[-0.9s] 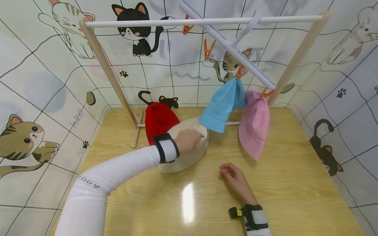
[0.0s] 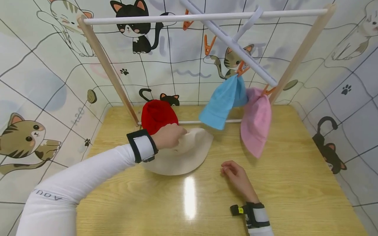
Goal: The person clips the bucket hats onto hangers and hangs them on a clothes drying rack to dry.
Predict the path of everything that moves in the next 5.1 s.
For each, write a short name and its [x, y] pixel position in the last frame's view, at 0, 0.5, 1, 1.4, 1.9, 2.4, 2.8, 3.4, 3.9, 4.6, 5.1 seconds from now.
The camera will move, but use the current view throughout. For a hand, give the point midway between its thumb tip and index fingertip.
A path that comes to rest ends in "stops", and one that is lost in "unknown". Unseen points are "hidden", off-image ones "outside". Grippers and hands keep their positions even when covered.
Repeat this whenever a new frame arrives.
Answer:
cream bucket hat: [180, 152] [176, 146] [167, 130] [164, 123] [166, 119] [165, 114] [170, 115] [177, 118] [179, 120] [180, 123] [181, 122]
left hand: [185, 138] [173, 129] [159, 111] [155, 103] [157, 101] [158, 95] [166, 99] [175, 98] [176, 100] stops
right hand: [226, 167] [225, 168] [224, 167] [224, 156] [222, 139] [221, 118] [215, 94] [215, 63] [215, 51] [213, 38] [206, 45]

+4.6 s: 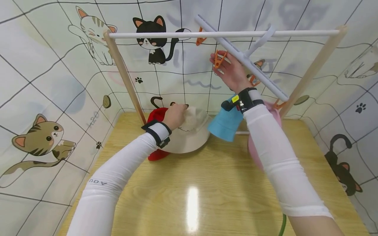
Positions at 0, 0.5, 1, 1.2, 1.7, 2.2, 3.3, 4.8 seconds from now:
cream bucket hat: [189, 131] [190, 130] [192, 122] [195, 120] [198, 121] [200, 116] [202, 112] [204, 118]
white hanger with orange clips: [243, 59] [239, 63] [236, 63] [237, 64] [237, 66] [238, 67] [236, 67] [228, 68]
left hand: [188, 111] [189, 111] [194, 100] [198, 96] [204, 96] [209, 90] [208, 87] [205, 98]
right hand: [225, 52] [218, 59] [215, 61] [215, 62] [215, 66] [217, 68] [215, 68] [212, 76]

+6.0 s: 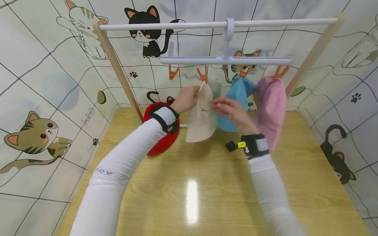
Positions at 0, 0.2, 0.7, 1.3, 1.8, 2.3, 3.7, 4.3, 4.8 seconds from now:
cream bucket hat: [203, 113] [199, 112] [196, 112] [195, 113] [189, 107] [187, 105] [187, 100] stops
left hand: [201, 92] [198, 93] [194, 93] [194, 98] [187, 102] [180, 113] [161, 128] [150, 118] [149, 117]
right hand: [217, 103] [214, 110] [212, 117] [216, 127] [215, 131] [213, 136] [213, 144] [214, 146] [217, 149]

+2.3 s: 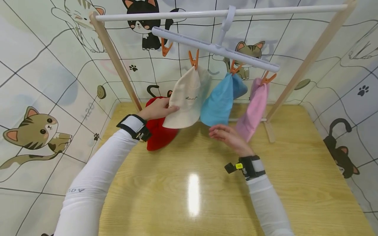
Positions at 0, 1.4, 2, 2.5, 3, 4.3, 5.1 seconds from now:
red bucket hat: [161, 127] [161, 127] [161, 127] [161, 127] [160, 124] [151, 118] [155, 118]
left hand: [181, 108] [161, 123] [151, 113] [150, 112] [151, 111] [143, 102] [153, 97]
right hand: [214, 131] [214, 139] [215, 142] [218, 144] [217, 146] [216, 150] [212, 145]

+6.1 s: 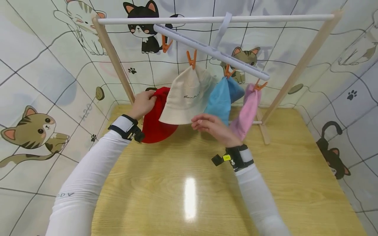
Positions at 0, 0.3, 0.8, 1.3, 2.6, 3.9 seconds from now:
left hand: [160, 97] [163, 99] [166, 101] [168, 102] [164, 104] [158, 106]
right hand: [198, 122] [194, 111] [187, 92] [178, 72] [174, 45] [172, 55]

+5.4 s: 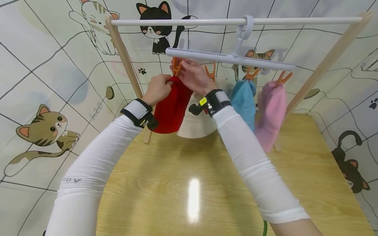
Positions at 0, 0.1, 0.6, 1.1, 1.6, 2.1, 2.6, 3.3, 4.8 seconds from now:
white hanger with orange clips: [233, 60] [233, 60] [234, 59] [237, 59] [237, 59] [238, 59] [239, 59] [240, 60] [243, 59]
right hand: [181, 60] [181, 60] [180, 61] [182, 60] [184, 61] [185, 63] [183, 63] [183, 62] [192, 72]

